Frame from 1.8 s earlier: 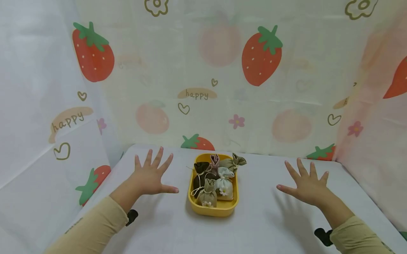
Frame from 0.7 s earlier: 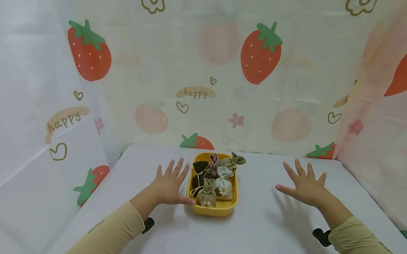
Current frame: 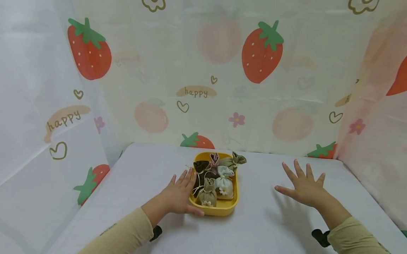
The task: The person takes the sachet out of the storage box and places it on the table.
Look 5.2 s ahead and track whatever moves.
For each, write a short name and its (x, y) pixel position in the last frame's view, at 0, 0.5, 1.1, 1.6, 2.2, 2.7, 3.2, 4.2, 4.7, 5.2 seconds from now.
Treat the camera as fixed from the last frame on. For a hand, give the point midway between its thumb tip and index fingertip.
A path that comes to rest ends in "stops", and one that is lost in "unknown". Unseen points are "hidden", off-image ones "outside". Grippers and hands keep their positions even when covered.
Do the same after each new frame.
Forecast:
right hand: (272, 171) (271, 171) (270, 169) (270, 164) (268, 157) (261, 151) (257, 147) (237, 156) (235, 159) (235, 159)

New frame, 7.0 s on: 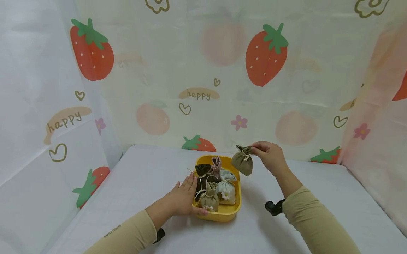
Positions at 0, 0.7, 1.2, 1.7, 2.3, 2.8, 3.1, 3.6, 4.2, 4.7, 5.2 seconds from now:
khaki drawstring sachet: (242, 162) (253, 165) (262, 174) (260, 183) stops
right hand: (244, 147) (254, 149) (261, 157) (261, 168) (261, 167) (261, 166) (260, 163) (247, 164) (236, 170) (230, 172) (228, 172)

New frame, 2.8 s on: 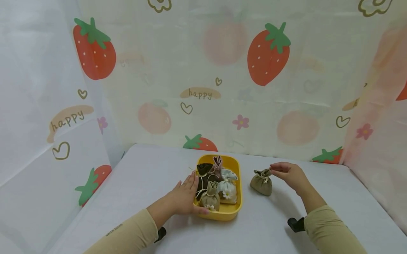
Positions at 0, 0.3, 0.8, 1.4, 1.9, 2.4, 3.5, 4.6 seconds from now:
white sachet with flower: (228, 188) (228, 188) (228, 188) (228, 188) (228, 188) (227, 188) (227, 189) (230, 179)
right hand: (262, 166) (261, 163) (248, 163) (238, 170) (231, 171) (229, 172) (229, 175) (234, 165)

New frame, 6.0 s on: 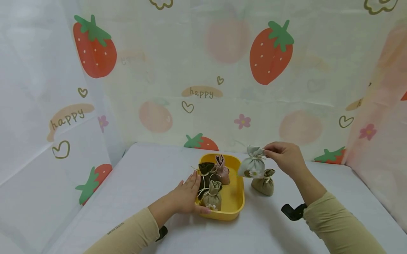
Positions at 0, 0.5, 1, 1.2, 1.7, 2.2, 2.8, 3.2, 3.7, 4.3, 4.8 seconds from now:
white sachet with flower: (252, 165) (267, 158) (282, 155) (285, 156) (287, 161) (287, 169) (283, 177) stops
right hand: (256, 150) (271, 143) (286, 140) (289, 141) (292, 145) (289, 154) (285, 164) (283, 168) (284, 166) (287, 163) (289, 161)

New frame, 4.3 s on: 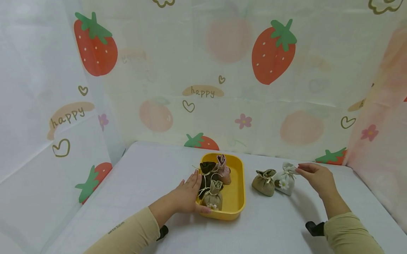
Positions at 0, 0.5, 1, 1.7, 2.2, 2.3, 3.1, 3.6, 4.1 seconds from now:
right hand: (288, 164) (290, 162) (283, 158) (257, 153) (240, 155) (237, 155) (220, 171) (218, 177) (218, 183)

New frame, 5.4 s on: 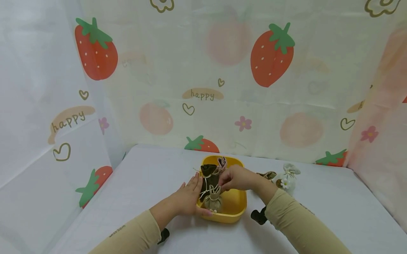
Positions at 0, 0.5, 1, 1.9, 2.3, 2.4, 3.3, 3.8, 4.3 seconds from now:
khaki sachet with white flower: (214, 201) (217, 200) (222, 192) (234, 182) (243, 180) (246, 179) (275, 176) (289, 184) (293, 190)
right hand: (217, 185) (219, 181) (223, 173) (238, 163) (246, 160) (248, 159) (278, 158) (291, 165) (295, 171)

